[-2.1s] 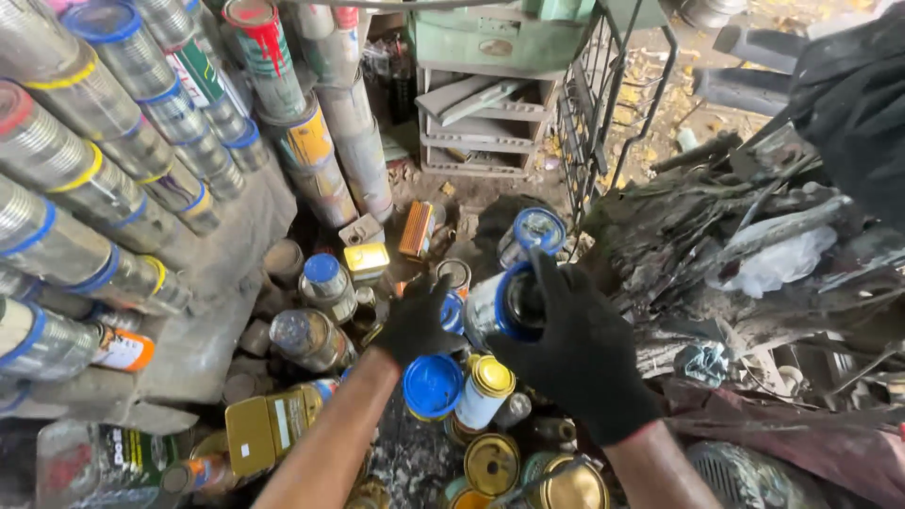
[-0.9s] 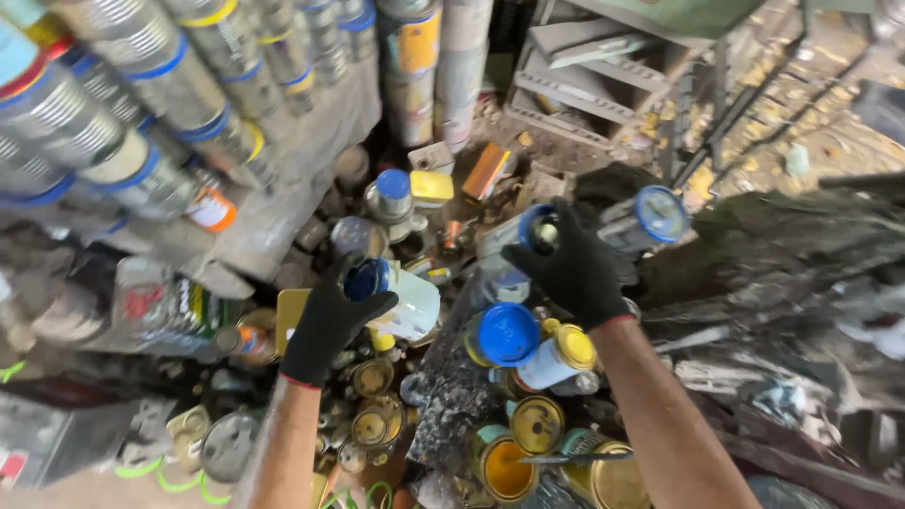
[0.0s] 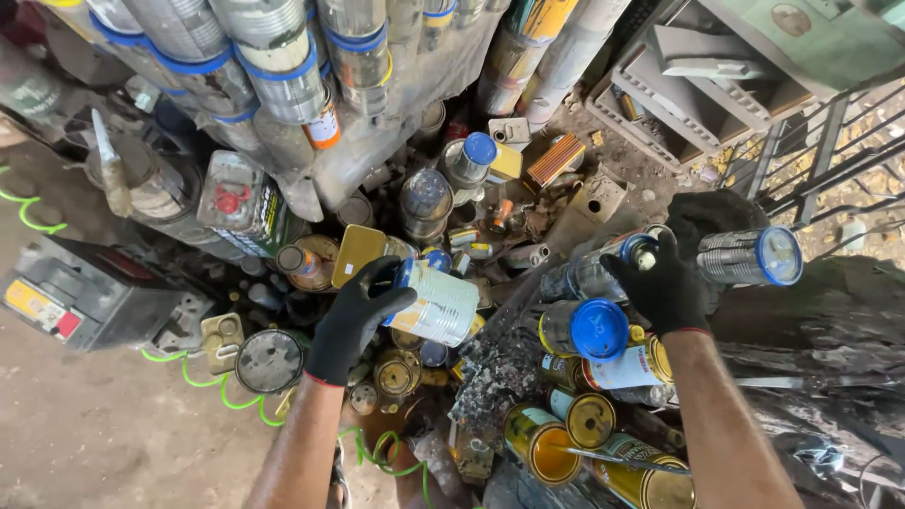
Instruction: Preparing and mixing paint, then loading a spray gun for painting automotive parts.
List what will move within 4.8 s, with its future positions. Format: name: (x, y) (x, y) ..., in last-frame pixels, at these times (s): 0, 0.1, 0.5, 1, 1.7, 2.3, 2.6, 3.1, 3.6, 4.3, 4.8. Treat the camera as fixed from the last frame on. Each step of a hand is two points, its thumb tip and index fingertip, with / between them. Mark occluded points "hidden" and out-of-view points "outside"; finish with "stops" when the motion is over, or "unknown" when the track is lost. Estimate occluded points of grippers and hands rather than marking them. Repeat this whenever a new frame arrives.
white paint can with yellow label: (437, 304) (432, 305) (441, 334) (475, 408) (352, 503) outside outside outside (417, 505) outside (389, 471)
blue plastic lid: (400, 293) (395, 293) (408, 310) (472, 370) (388, 439) (367, 482) (461, 491) outside (460, 480) outside (406, 443)
ribbed silver can with blue lid: (601, 270) (597, 274) (595, 274) (618, 276) stops
small round metal tin: (645, 259) (637, 263) (628, 263) (643, 278) stops
left hand: (411, 297)/(404, 266) (406, 298)/(401, 266) (432, 331)/(423, 284) (473, 419)/(471, 337) outside/(370, 429) outside/(347, 469) outside outside outside/(415, 463) outside/(389, 483) outside/(381, 437)
right hand: (605, 263)/(654, 233) (598, 267)/(650, 236) (593, 271)/(644, 248) (463, 445)/(505, 353) outside/(396, 466) outside outside outside/(519, 507) outside outside/(439, 496) outside/(412, 448)

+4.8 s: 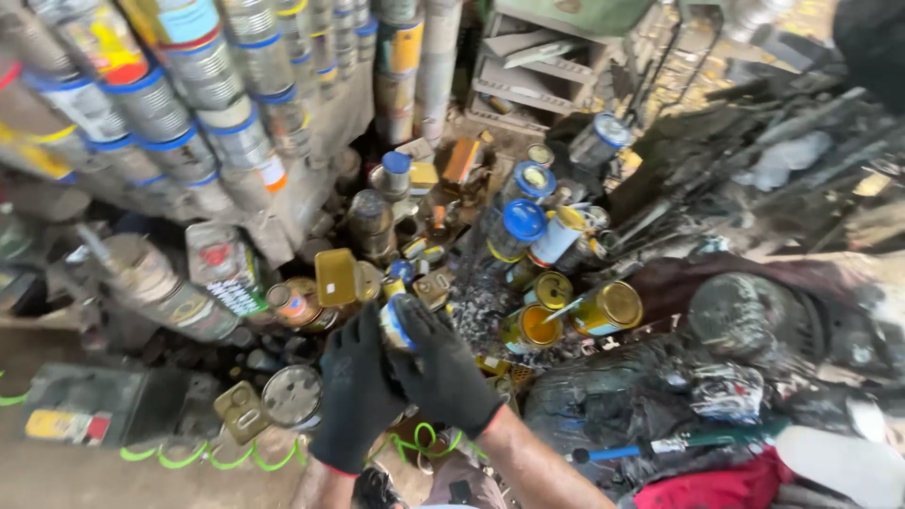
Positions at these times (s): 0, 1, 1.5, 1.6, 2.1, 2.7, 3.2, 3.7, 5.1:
white paint can with yellow label: (394, 328) (584, 108) (485, 172) (481, 175) (439, 240) (557, 148) (556, 160) stops
blue plastic lid: (404, 322) (616, 81) (502, 143) (496, 146) (449, 219) (572, 121) (568, 134) stops
small round metal tin: (533, 177) (533, 177) (533, 177) (533, 177) (535, 178) (619, 82) (623, 94) (606, 127) hidden
silver can with stained blue lid: (600, 141) (600, 141) (600, 141) (600, 141) (600, 141) (600, 141) (600, 141) (594, 143) (608, 210)
left hand: (418, 370)/(378, 302) (463, 304)/(437, 263) (452, 197)/(451, 186) (448, 198)/(446, 184) (421, 245)/(414, 232) (540, 146)/(543, 138) (540, 154)/(533, 153) (487, 196)/(482, 190) (363, 413)/(367, 410)
right hand: (397, 359)/(401, 301) (566, 135)/(586, 110) (489, 199)/(500, 130) (486, 198)/(490, 133) (535, 189)/(542, 189) (613, 91)/(619, 97) (620, 99)/(625, 105) (594, 133)/(618, 115) (602, 213)/(631, 195)

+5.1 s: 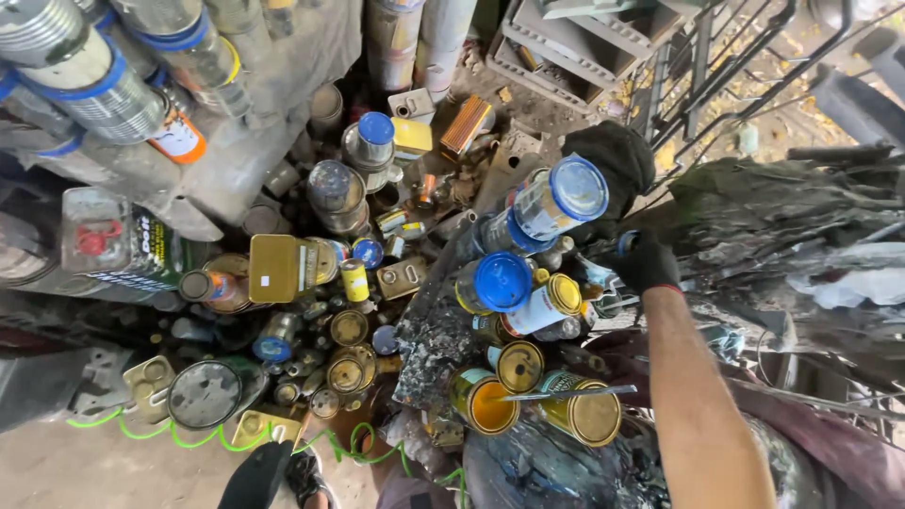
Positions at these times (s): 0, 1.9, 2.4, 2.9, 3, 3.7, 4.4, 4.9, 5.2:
silver can with stained blue lid: (611, 252) (605, 283) stops
small silver can with blue cap: (373, 136) (373, 136) (373, 136) (373, 136) (373, 136) (373, 136) (387, 109) (385, 159) (382, 140)
left hand: (287, 449)/(295, 442) outside unknown
right hand: (603, 257)/(642, 239) outside outside/(366, 499) (340, 338)/(344, 320) (327, 335)/(334, 317) (355, 168)/(381, 153) (369, 126)/(402, 93) (373, 167)/(401, 138) (368, 152)/(400, 124)

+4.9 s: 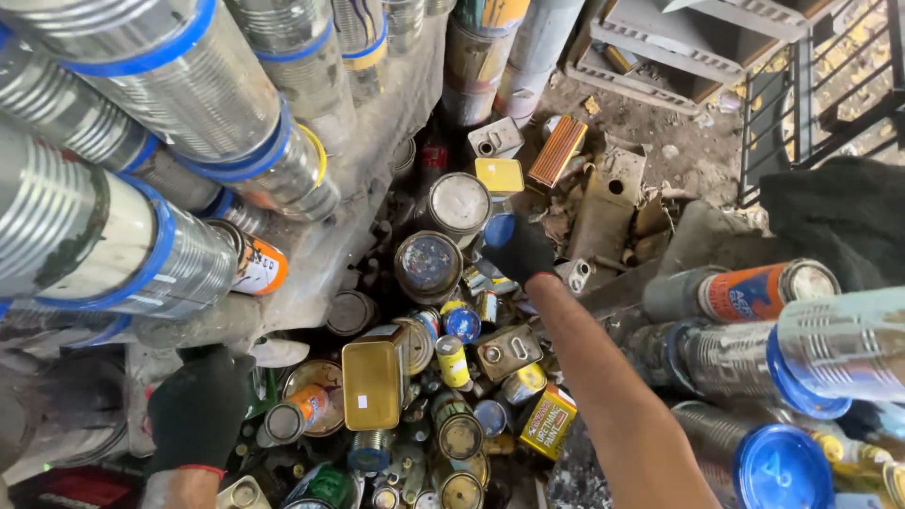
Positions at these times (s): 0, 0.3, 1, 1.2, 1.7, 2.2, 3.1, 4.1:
small silver can with blue cap: (499, 230) (491, 207) (464, 202) stops
silver can with white interior: (461, 325) (461, 325) (461, 325) (461, 325) (452, 323) (446, 325) (453, 401) outside
paint-spattered blue lid: (462, 324) (462, 324) (462, 324) (462, 324) (454, 320) (449, 318) (495, 384) outside
left hand: (251, 362)/(229, 372) (254, 367)/(230, 375) (238, 371)/(214, 379) (233, 361)/(208, 365) (234, 350)/(212, 356) (175, 365)/(167, 348) (286, 404)/(248, 366) outside
right hand: (485, 240)/(516, 203) (475, 222)/(511, 185) (483, 243)/(506, 231) (455, 333)/(475, 325) (451, 319)/(478, 305) (443, 312)/(471, 297) (468, 406)/(460, 328) outside

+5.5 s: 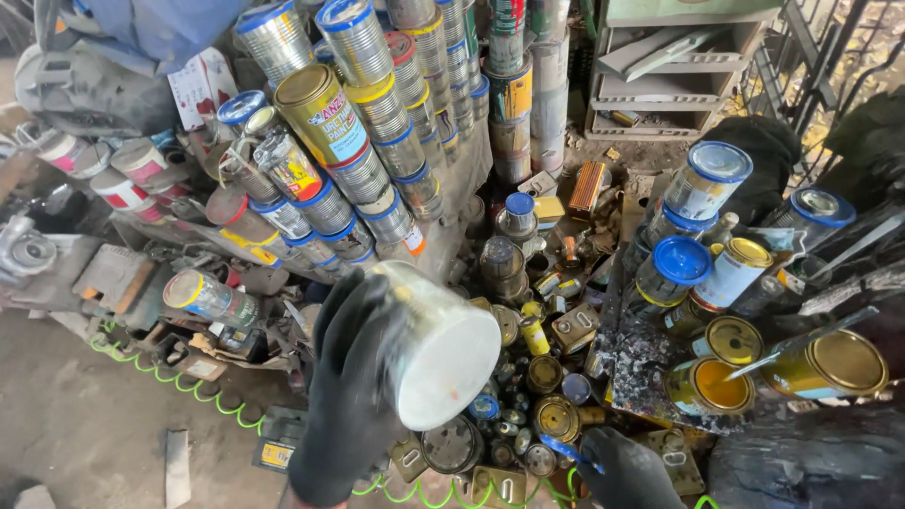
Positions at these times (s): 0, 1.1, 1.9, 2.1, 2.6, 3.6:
silver can with white interior: (428, 346) (460, 305) (493, 340) (518, 362) (592, 350) (503, 381)
paint-spattered blue lid: (564, 450) (570, 423) (576, 432) (627, 416) (616, 357) (511, 373)
left hand: (427, 360)/(399, 289) (431, 329)/(437, 262) (494, 376)/(483, 299) (527, 405)/(518, 334) (603, 390)/(600, 327) (525, 400)/(497, 346)
right hand: (578, 463)/(587, 443) (593, 428)/(600, 412) (603, 442)/(599, 386) (649, 428)/(651, 392) (642, 352)/(636, 331) (514, 363)/(517, 329)

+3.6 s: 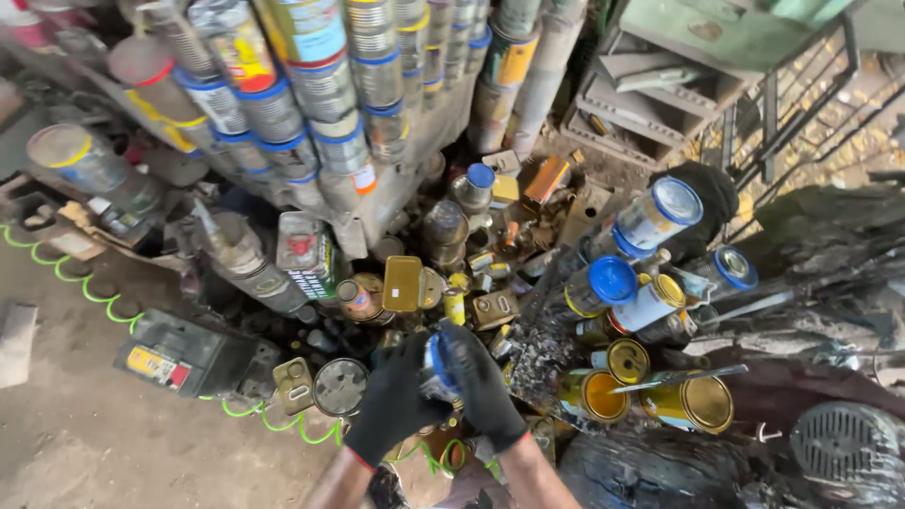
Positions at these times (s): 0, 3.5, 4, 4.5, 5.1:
small silver can with blue cap: (478, 182) (478, 182) (478, 182) (478, 182) (464, 170)
silver can with white interior: (433, 372) (431, 218) stops
paint-spattered blue lid: (443, 365) (434, 207) stops
right hand: (448, 355)/(457, 323) (444, 210)/(440, 216) (455, 204)/(452, 215) (464, 197)/(470, 197) (455, 182)/(478, 156)

